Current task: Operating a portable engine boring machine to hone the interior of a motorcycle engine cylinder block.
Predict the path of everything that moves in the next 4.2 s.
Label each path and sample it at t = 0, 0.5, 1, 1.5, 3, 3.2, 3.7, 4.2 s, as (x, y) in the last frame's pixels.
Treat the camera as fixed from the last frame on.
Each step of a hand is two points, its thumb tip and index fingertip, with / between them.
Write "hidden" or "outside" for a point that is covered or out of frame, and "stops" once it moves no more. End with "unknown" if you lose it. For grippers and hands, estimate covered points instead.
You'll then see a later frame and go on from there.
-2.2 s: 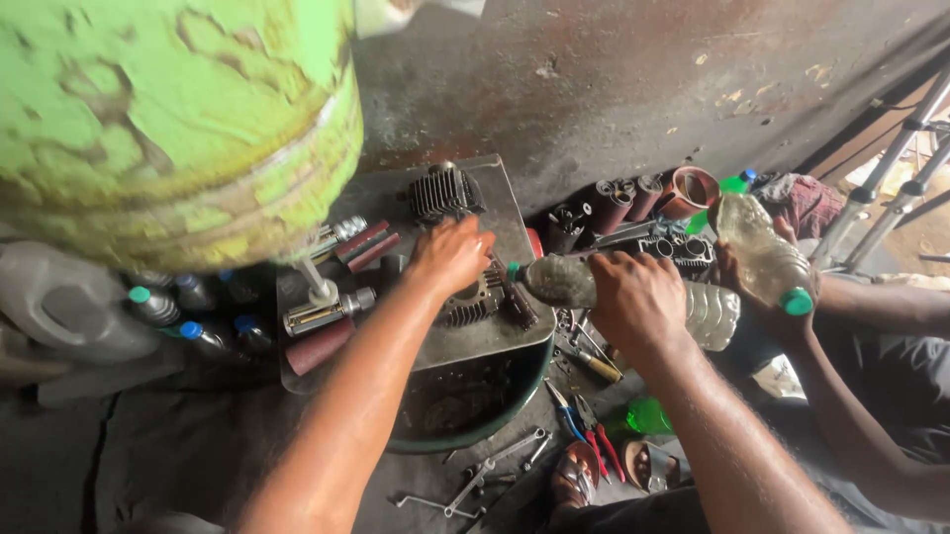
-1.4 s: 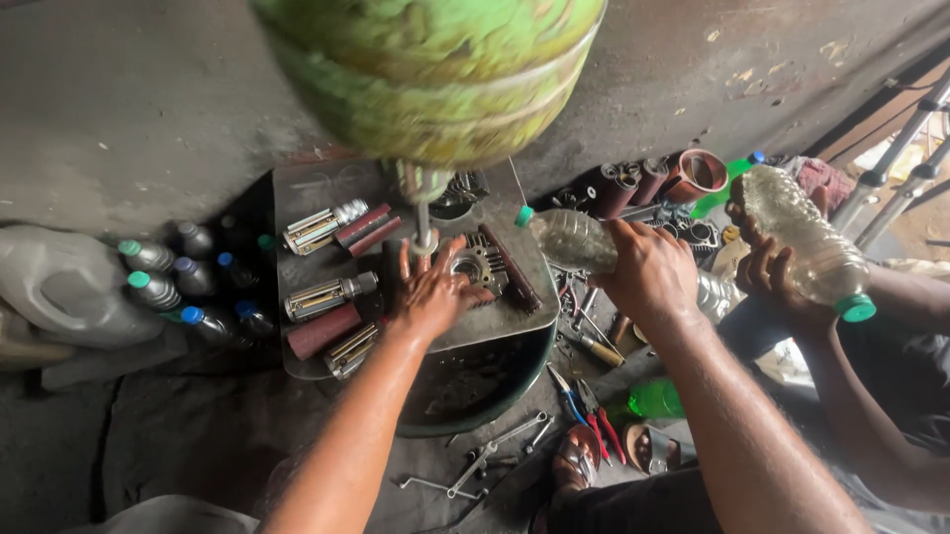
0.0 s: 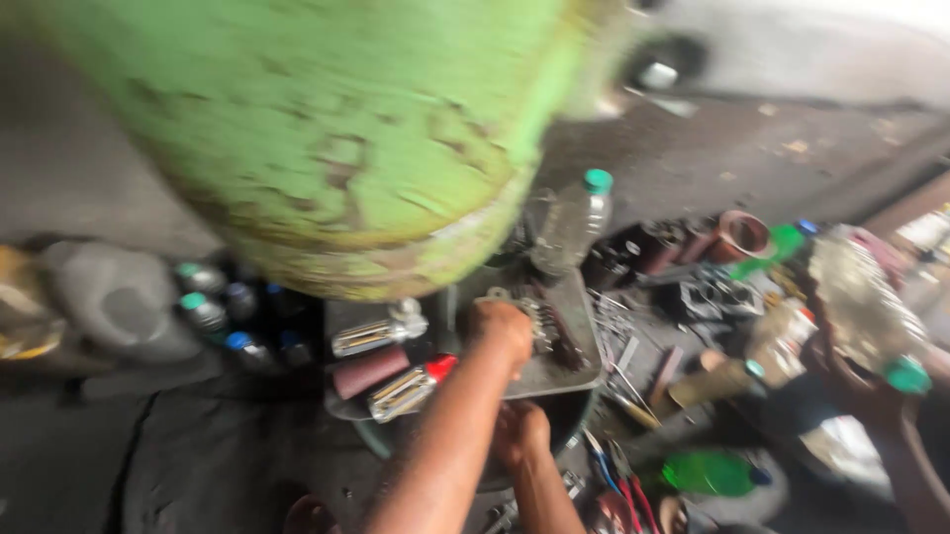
red-topped honing tool with abrasive sleeve: (411, 389) (357, 427) (360, 436) (361, 440) (483, 395) (442, 409) outside outside
silver finned cylinder block: (520, 319) (466, 398) stops
small round metal piston: hidden hidden (439, 475) (450, 429) stops
left hand: (511, 381)/(503, 357) (399, 377)/(397, 377) (395, 410)/(387, 396) (396, 413)/(388, 401) (486, 428)/(476, 382) (463, 405)/(450, 375) (489, 518)/(498, 473) (506, 509)/(494, 463)
right hand: (522, 396)/(513, 389) (490, 374)/(482, 367) (445, 498)/(453, 466) (456, 437)/(478, 420) (503, 354)/(489, 339) (525, 360)/(479, 355) (451, 454)/(456, 419) (450, 428)/(480, 416)

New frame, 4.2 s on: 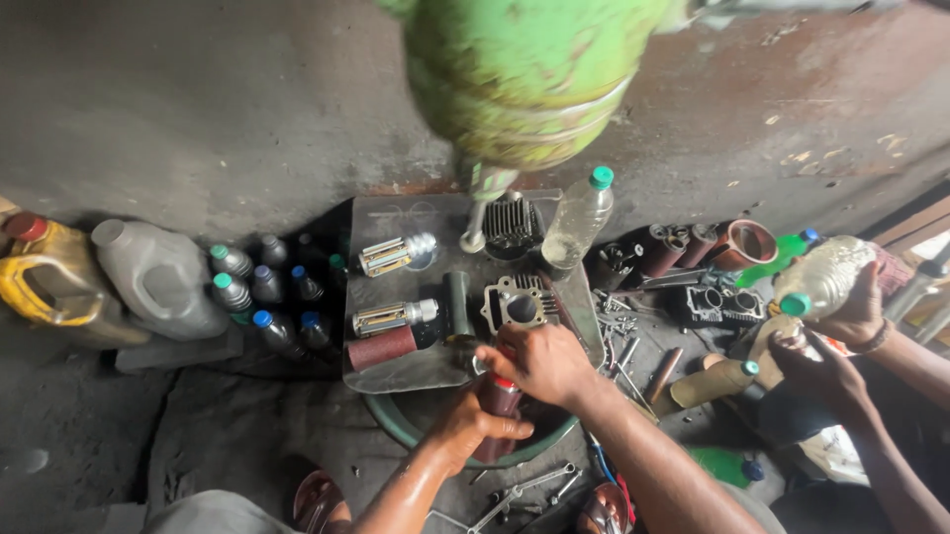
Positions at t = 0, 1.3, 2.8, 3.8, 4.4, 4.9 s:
clear plastic bottle with teal cap: (577, 221) hidden (682, 263) (720, 295) (596, 224) (583, 217)
red-topped honing tool with abrasive sleeve: (499, 408) (487, 337) (519, 317) (525, 318) (516, 329) (529, 357)
left hand: (527, 432)/(517, 398) (504, 341)/(506, 329) (538, 332)/(524, 299) (523, 322)/(530, 305) (535, 330)/(526, 312) (549, 370)/(550, 347)
right hand: (482, 357)/(507, 354) (601, 265)/(623, 246) (625, 297)/(602, 263) (662, 318)/(638, 279) (580, 237)/(624, 207) (533, 305)/(535, 284)

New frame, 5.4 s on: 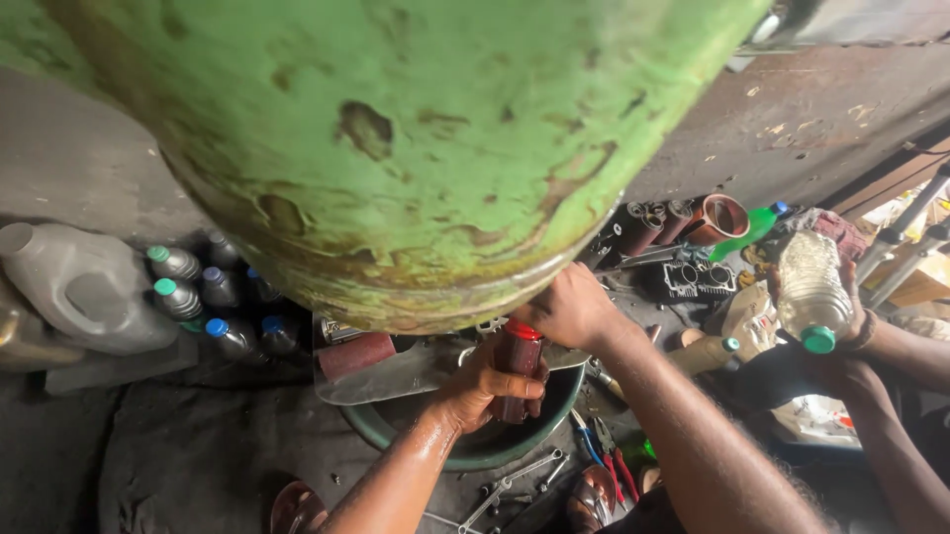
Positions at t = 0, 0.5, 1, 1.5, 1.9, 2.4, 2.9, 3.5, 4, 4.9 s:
red-topped honing tool with abrasive sleeve: (517, 368) (503, 345) (501, 319) (489, 314) (509, 325) (510, 351) (504, 327) (503, 338) (503, 322) (514, 352)
left hand: (538, 390)/(542, 354) (519, 389)/(532, 331) (531, 354)/(513, 304) (521, 350)/(496, 303) (520, 355)/(510, 299) (496, 331)/(495, 314) (503, 331)/(492, 295) (478, 330)/(520, 315) (499, 337)/(471, 300) (497, 328)/(492, 304)
right hand: (516, 309)/(507, 274) (524, 345)/(507, 281) (524, 336)/(527, 310) (516, 327)/(509, 310) (540, 336)/(534, 299) (544, 320)/(537, 300) (523, 348)/(527, 341) (565, 350)/(561, 346) (523, 353)/(529, 343) (579, 304)/(568, 302)

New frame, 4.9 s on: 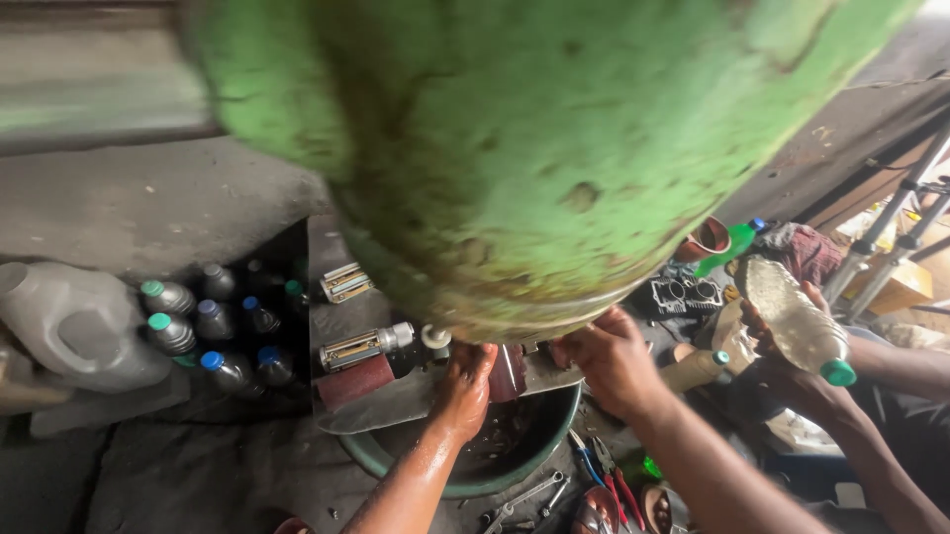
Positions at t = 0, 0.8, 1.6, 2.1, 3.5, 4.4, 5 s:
red-topped honing tool with abrasive sleeve: (505, 371) (520, 398) (529, 338) (482, 292) (494, 318) (485, 326) (494, 327)
left hand: (487, 348)/(481, 324) (534, 422)/(539, 377) (555, 371)/(549, 331) (504, 312)/(482, 272) (511, 339)/(503, 301) (517, 337)/(497, 289) (481, 258)/(489, 233)
right hand: (565, 319)/(554, 318) (504, 356)/(514, 344) (535, 344)/(521, 279) (568, 293)/(591, 230) (498, 313)/(495, 299) (509, 331)/(496, 323) (503, 321)/(495, 309)

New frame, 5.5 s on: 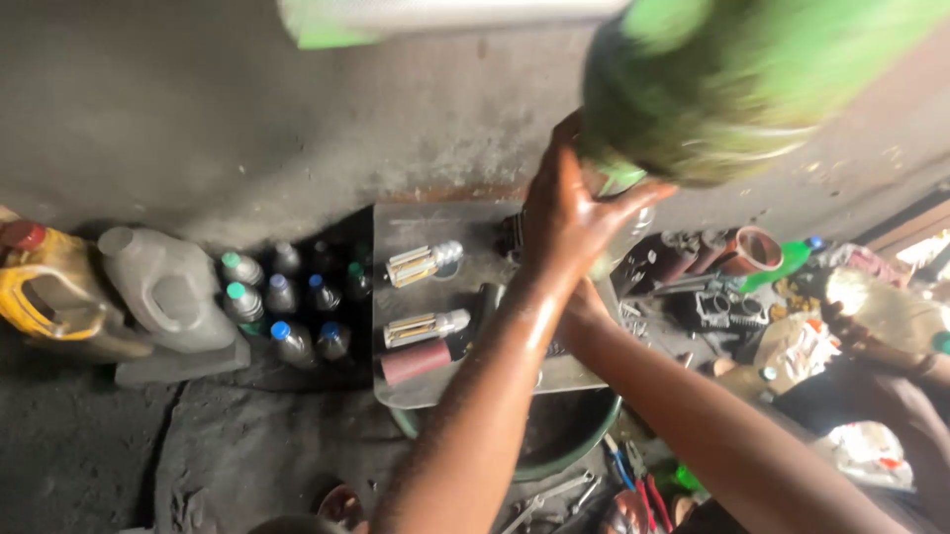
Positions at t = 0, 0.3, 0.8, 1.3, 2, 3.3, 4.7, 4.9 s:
green portable honing drill: (735, 82) (670, 82) (643, 117) (723, 121) (711, 121) (674, 131) (701, 100) (712, 99)
red-topped honing tool with abrasive sleeve: (545, 312) (557, 312) hidden hidden (574, 321) (566, 312) stops
left hand: (675, 197)/(598, 112) (629, 224)/(588, 159) (620, 250)/(589, 215) (625, 254)/(582, 197) (521, 133)/(530, 134) (504, 154)/(506, 141) (504, 120)/(503, 129) (503, 111)/(508, 113)
right hand: (552, 320)/(541, 301) (796, 205)/(881, 116) (707, 258)/(836, 212) (768, 198)/(860, 145) (794, 145)/(814, 97) (773, 150)/(784, 135) (793, 125)/(818, 78) (805, 124)/(836, 80)

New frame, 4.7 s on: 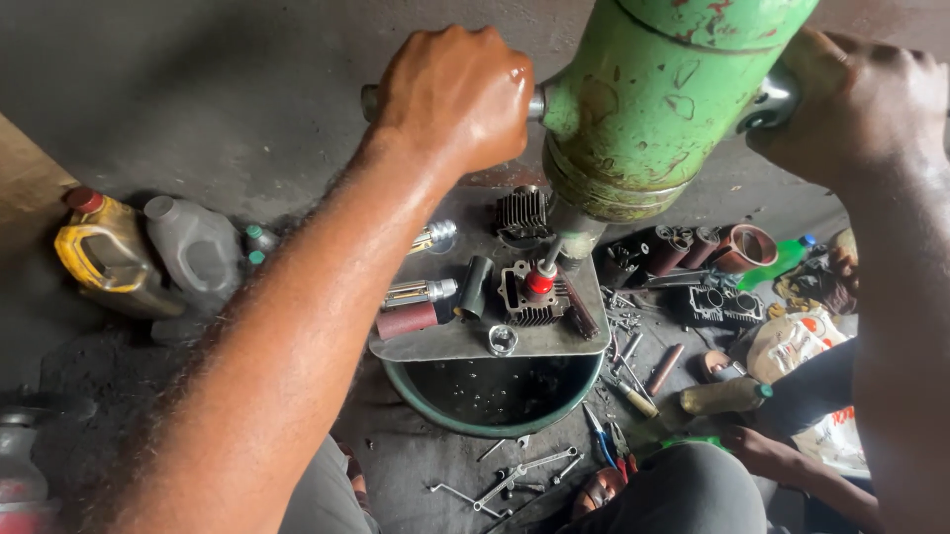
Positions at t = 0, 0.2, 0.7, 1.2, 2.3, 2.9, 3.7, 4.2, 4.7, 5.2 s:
green portable honing drill: (661, 89) (668, 88) (656, 101) (652, 119) (659, 103) (670, 99) (645, 126) (650, 144) (664, 111) (676, 115)
left hand: (484, 107)/(484, 116) (481, 99)/(487, 101) (480, 100)/(488, 80) (493, 134)/(494, 105) (487, 131)/(486, 136) (495, 105)/(497, 86) (490, 140)/(491, 116) (492, 175)/(486, 195) (496, 134)/(487, 135) (495, 102)/(493, 86)
right hand: (763, 115)/(784, 69) (773, 114)/(798, 71) (767, 139)/(794, 123) (751, 146)/(772, 138) (753, 132)/(770, 99) (789, 135)/(816, 114) (751, 163)/(771, 153) (722, 153)/(750, 149) (762, 140)/(784, 94) (791, 161)/(821, 131)

